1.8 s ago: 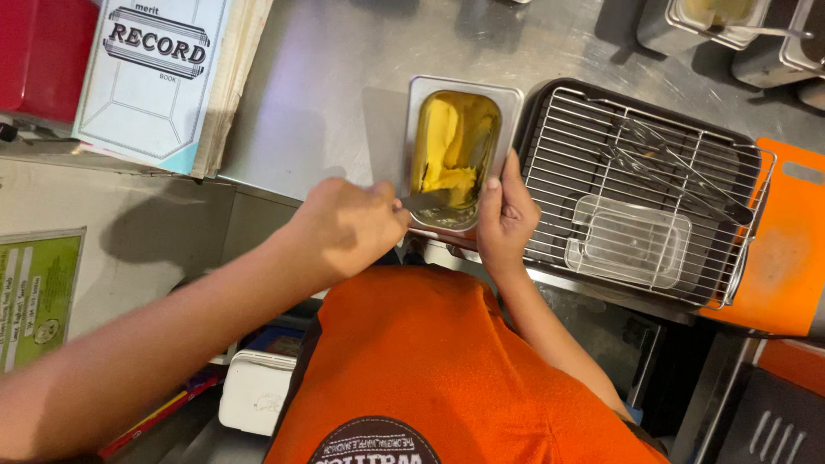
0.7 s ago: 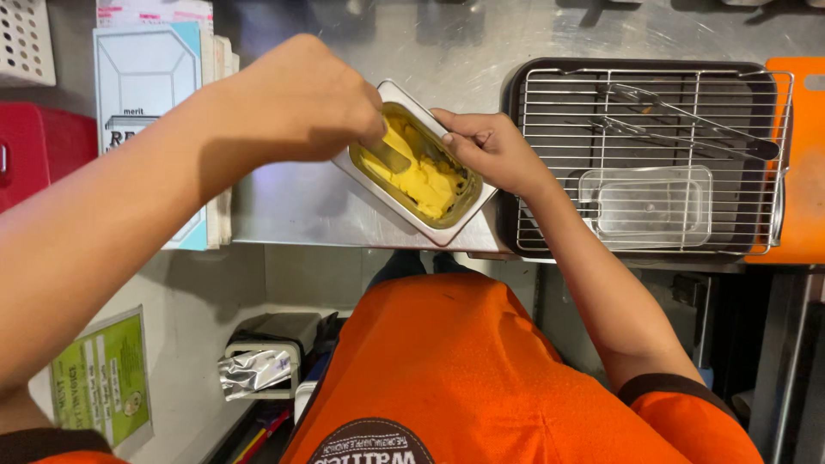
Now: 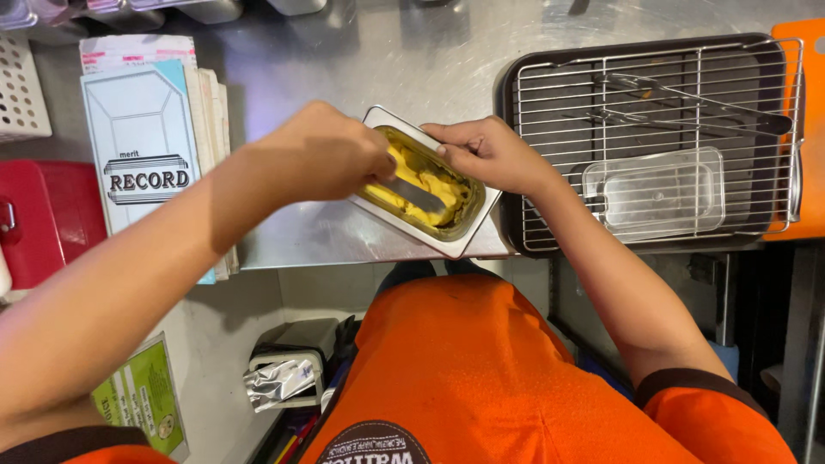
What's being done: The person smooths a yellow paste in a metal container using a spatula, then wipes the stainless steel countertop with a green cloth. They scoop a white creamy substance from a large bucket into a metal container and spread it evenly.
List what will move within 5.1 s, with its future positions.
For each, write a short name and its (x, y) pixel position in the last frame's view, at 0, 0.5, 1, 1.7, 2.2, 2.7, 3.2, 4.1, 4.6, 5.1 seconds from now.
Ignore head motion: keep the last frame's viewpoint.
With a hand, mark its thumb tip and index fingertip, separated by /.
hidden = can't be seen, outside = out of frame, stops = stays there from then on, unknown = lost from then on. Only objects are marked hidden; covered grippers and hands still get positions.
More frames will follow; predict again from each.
metal container of yellow paste: (419, 182) (417, 180) (408, 176) (401, 171) stops
metal spatula: (402, 189) (391, 158) (391, 159) (402, 170) (390, 158) (402, 189) (403, 181) (397, 169) (380, 170) (378, 176)
left hand: (366, 177)/(378, 182) (356, 148)/(370, 156) (362, 208)/(373, 175) (379, 226)/(388, 199) (355, 216)/(366, 175) (377, 216)/(383, 196) (381, 198)/(384, 190) (366, 209)/(374, 187) (349, 219)/(357, 196) (357, 208)/(362, 198)
right hand: (445, 153)/(423, 131) (446, 154)/(424, 131) (439, 206)/(447, 186) (422, 204)/(425, 195) (421, 206)/(427, 195) (418, 207)/(424, 191) stops

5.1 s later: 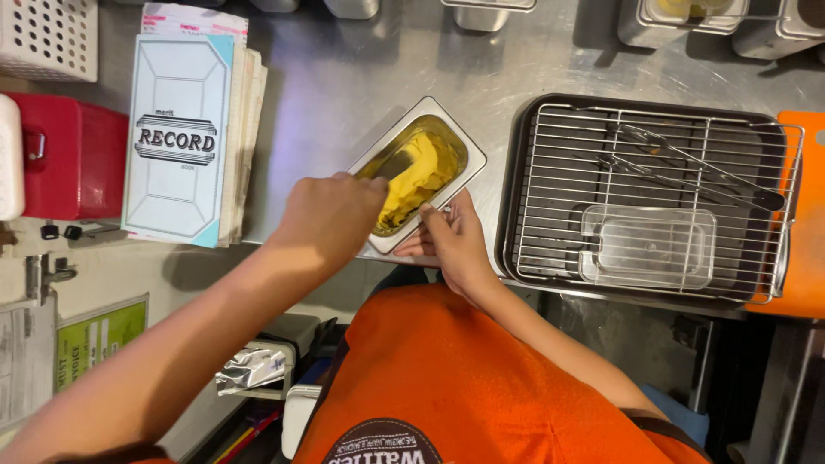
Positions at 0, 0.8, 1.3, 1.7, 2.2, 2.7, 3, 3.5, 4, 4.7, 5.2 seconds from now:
metal container of yellow paste: (411, 174) (409, 173) (410, 172) (410, 172) (406, 174) (407, 182) (399, 191) (393, 192) (389, 190) (384, 191) (393, 189)
metal spatula: (389, 171) (373, 184) (392, 186) (376, 193) (377, 215) (378, 213) (363, 215) (356, 235) (358, 241) (360, 225) (360, 247)
left hand: (364, 197)/(370, 189) (338, 213)/(349, 199) (357, 216)/(373, 192) (344, 219)/(361, 203) (341, 234)/(363, 223) (352, 251)/(357, 245) (314, 245)/(336, 223) (319, 270)/(336, 242) (335, 274)/(338, 267) (343, 271)/(343, 262) (337, 278)/(342, 287)
right hand: (425, 207)/(430, 193) (423, 205)/(428, 193) (423, 206)/(429, 194) (423, 207)/(426, 193) (424, 206)/(425, 197) (416, 235)/(414, 218) (413, 239)/(411, 221) (403, 242)/(403, 230) (395, 240)/(396, 227) (391, 243)/(391, 230) (409, 240)/(408, 223)

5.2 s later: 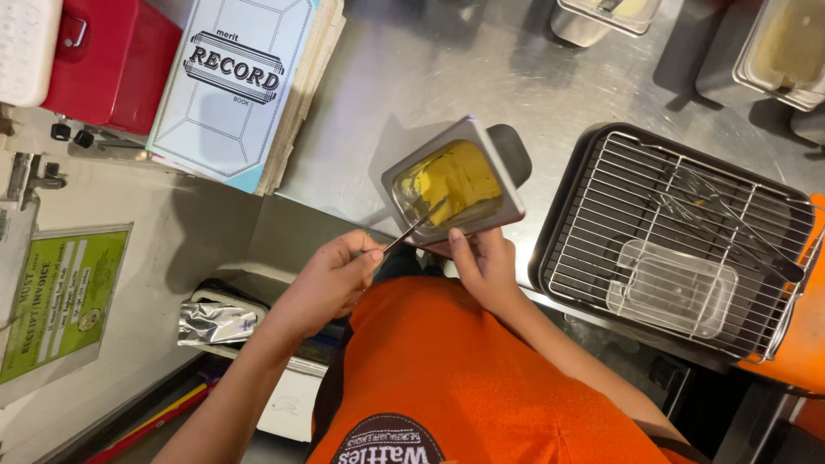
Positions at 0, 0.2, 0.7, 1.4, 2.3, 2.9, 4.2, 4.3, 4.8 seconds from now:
metal container of yellow paste: (455, 180) (463, 189) (446, 206) (493, 201) (495, 206) (501, 207) (505, 215) stops
metal spatula: (409, 231) (406, 204) (418, 262) (444, 197) (487, 184) (501, 200) (530, 207) (531, 207) (535, 203)
left hand: (380, 257)/(380, 267) (384, 245)/(383, 235) (402, 269)/(404, 276) (406, 225)/(406, 202) (463, 162)/(473, 171) (465, 182)/(481, 188) (479, 185)/(501, 192) (496, 191)/(508, 193) (503, 189)/(516, 188)
right hand: (458, 234)/(461, 217) (460, 240)/(460, 227) (438, 261)/(435, 251) (532, 207)/(520, 188) (526, 177)/(510, 156) stops

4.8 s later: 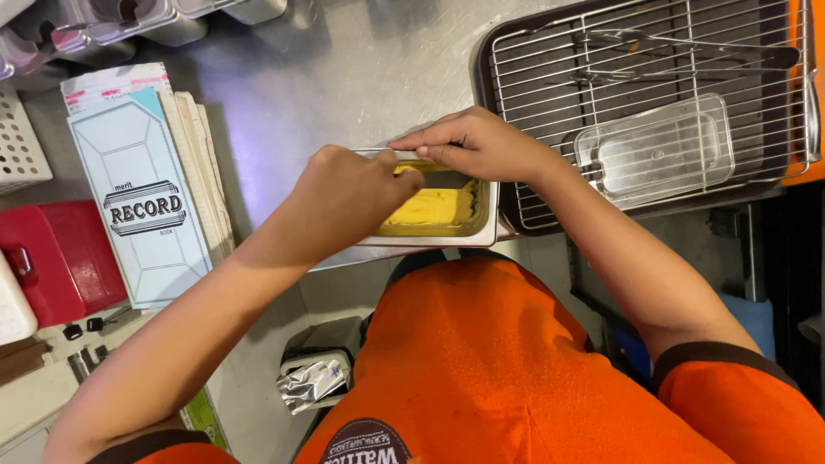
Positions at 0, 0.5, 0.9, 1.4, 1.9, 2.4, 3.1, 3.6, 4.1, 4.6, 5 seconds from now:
metal container of yellow paste: (425, 198) (420, 201) (385, 211) (365, 208) (361, 211) (359, 214) (379, 218) (381, 217) (377, 214) stops
metal spatula: (434, 179) (371, 187) (354, 191) (357, 200) (345, 205) (340, 262) (362, 213) (343, 242) (351, 255) (370, 217) (395, 226)
left hand: (395, 187)/(408, 176) (328, 222)/(334, 212) (334, 234)/(331, 225) (340, 261)/(337, 233) (323, 267)/(328, 221) (312, 296)/(319, 276) (339, 257)/(344, 228) (310, 286)/(318, 265) (306, 260)/(314, 269) (320, 237)/(336, 225) (351, 263)/(376, 248)
right hand: (419, 158)/(394, 146) (423, 158)/(398, 145) (422, 202)/(421, 183) (396, 231)/(394, 238) (396, 234)/(399, 233) (396, 237)/(394, 233) (410, 247)/(400, 235) (417, 244)/(410, 232) (415, 212)/(419, 201) (393, 179)/(375, 160) (391, 176)/(370, 153)

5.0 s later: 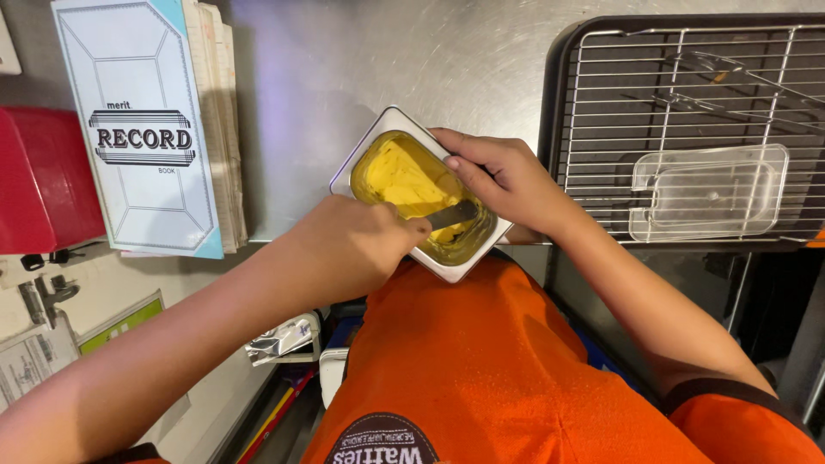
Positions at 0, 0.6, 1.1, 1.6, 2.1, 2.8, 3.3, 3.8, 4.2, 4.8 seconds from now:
metal container of yellow paste: (423, 195) (428, 215) stops
metal spatula: (442, 218) (423, 229) (409, 216) (429, 215) (432, 218) (402, 217) (390, 225) (426, 218) stops
left hand: (388, 250)/(415, 236) (367, 227)/(384, 233) (338, 242)/(387, 216) (368, 239)/(406, 214) (376, 246)/(404, 214) (344, 238)/(384, 215) (346, 234)/(379, 221) (385, 228)/(400, 215) (364, 241)/(399, 214) (375, 246)/(390, 219)
right hand: (452, 162)/(432, 132) (428, 183)/(402, 163) stops

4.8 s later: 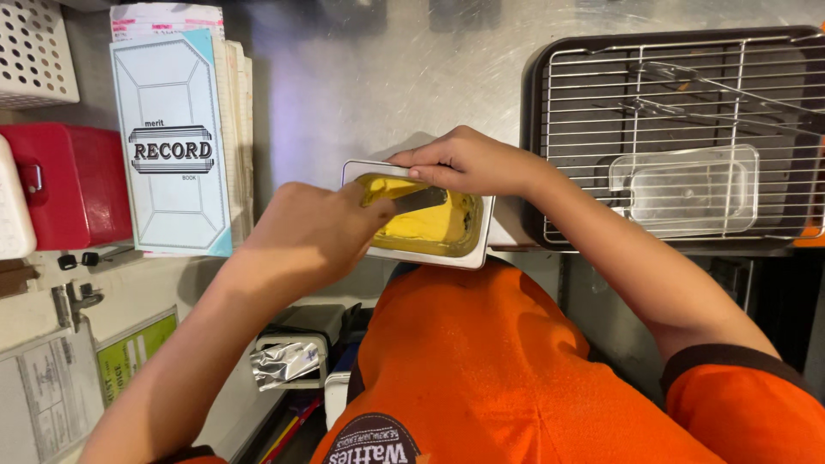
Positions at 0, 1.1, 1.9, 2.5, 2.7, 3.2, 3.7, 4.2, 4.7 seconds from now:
metal container of yellow paste: (416, 214) (411, 212) (405, 224) (419, 214) (415, 206) (415, 208) (417, 203) (400, 205) (399, 207)
metal spatula: (407, 202) (414, 261) (406, 252) (419, 223) (382, 204) (389, 192) (402, 192) (377, 225) (383, 185)
left hand: (361, 230)/(376, 209) (390, 294)/(394, 278) (364, 262)/(373, 261) (366, 227)/(378, 228) (346, 199)/(371, 204) (351, 199)/(366, 197) (367, 202)/(390, 191) (343, 252)/(360, 232) (345, 166)/(359, 176)
right hand: (412, 178)/(388, 166) (455, 195)/(447, 167) (428, 194)/(405, 168) (419, 177)/(395, 162) (422, 166)/(396, 153) (420, 168)/(398, 155) (421, 164)/(399, 149) (443, 214)/(437, 198) (436, 196)/(445, 201)

